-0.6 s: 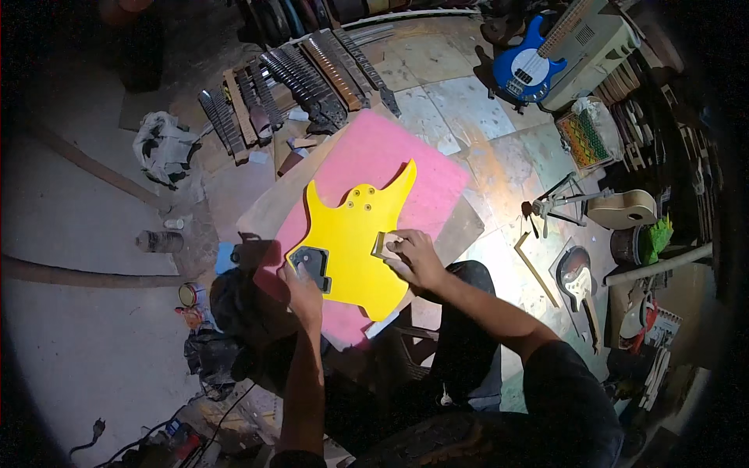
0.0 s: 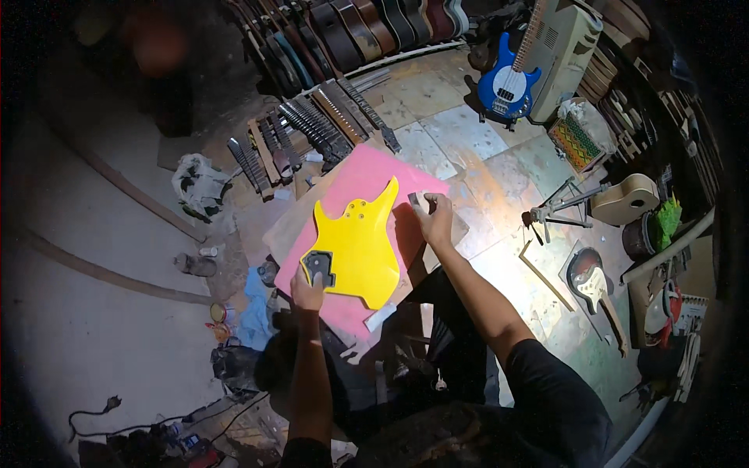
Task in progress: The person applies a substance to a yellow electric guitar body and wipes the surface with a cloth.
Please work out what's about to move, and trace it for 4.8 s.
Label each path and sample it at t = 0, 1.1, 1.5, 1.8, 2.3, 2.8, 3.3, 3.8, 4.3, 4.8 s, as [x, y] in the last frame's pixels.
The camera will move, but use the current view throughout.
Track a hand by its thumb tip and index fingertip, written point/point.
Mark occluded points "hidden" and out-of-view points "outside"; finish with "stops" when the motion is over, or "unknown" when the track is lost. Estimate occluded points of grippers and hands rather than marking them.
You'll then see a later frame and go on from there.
yellow electric guitar body: [356, 249] [359, 253] [359, 253] [359, 253] [366, 249] [353, 246] [313, 256] [336, 278] [349, 279] [324, 306]
wooden sanding block: [424, 205] [418, 247] [412, 251] stops
small white cloth: hidden [400, 240] [400, 240] [400, 238] [399, 225] [401, 231] [401, 233] hidden hidden hidden
left hand: [318, 275]/[300, 265] [317, 424]/[310, 424] [321, 430]/[316, 431] [307, 418]/[300, 417] [372, 212]/[359, 200] [373, 208]/[354, 188] [277, 211]/[253, 200] [300, 248]/[279, 233] [314, 256]/[286, 237] [300, 273]/[283, 256]
right hand: [414, 203]/[428, 198] [434, 234]/[437, 225] [450, 270]/[449, 265] [404, 254]/[400, 246] [400, 229]/[404, 232] [406, 224]/[399, 229] [397, 230]/[395, 231] [331, 299]/[327, 272] [324, 287]/[320, 253] [333, 286]/[324, 252]

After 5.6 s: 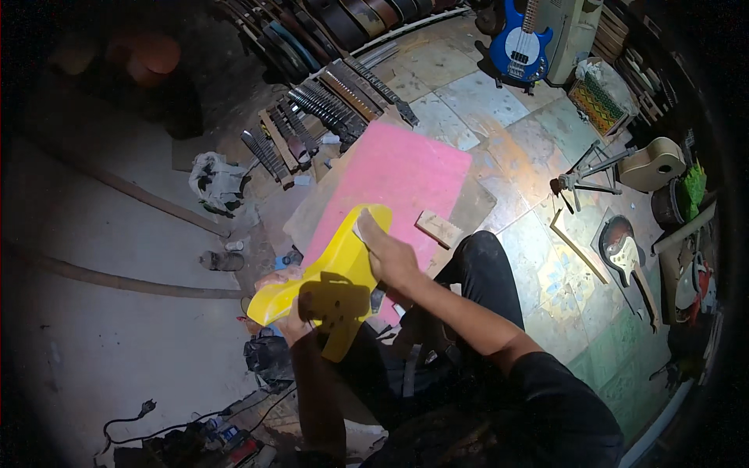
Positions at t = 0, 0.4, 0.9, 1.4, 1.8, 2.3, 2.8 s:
yellow electric guitar body: [335, 278] [338, 281] [336, 284] [338, 286] [337, 288] [349, 288] [343, 289]
small white cloth: [365, 226] [342, 261] [360, 234] [356, 247] [351, 257] [326, 293] [315, 319]
left hand: [308, 295]/[291, 281] [311, 301]/[293, 286] [305, 301]/[291, 289] [307, 305]/[296, 296] [286, 314]/[289, 293] [318, 343]/[312, 308] [327, 325]/[307, 303]
right hand: [359, 255]/[354, 228] [357, 276]/[342, 247] [365, 264]/[351, 235] [368, 272]/[349, 248] [358, 290]/[341, 256] [345, 327]/[326, 296] [333, 354]/[311, 321]

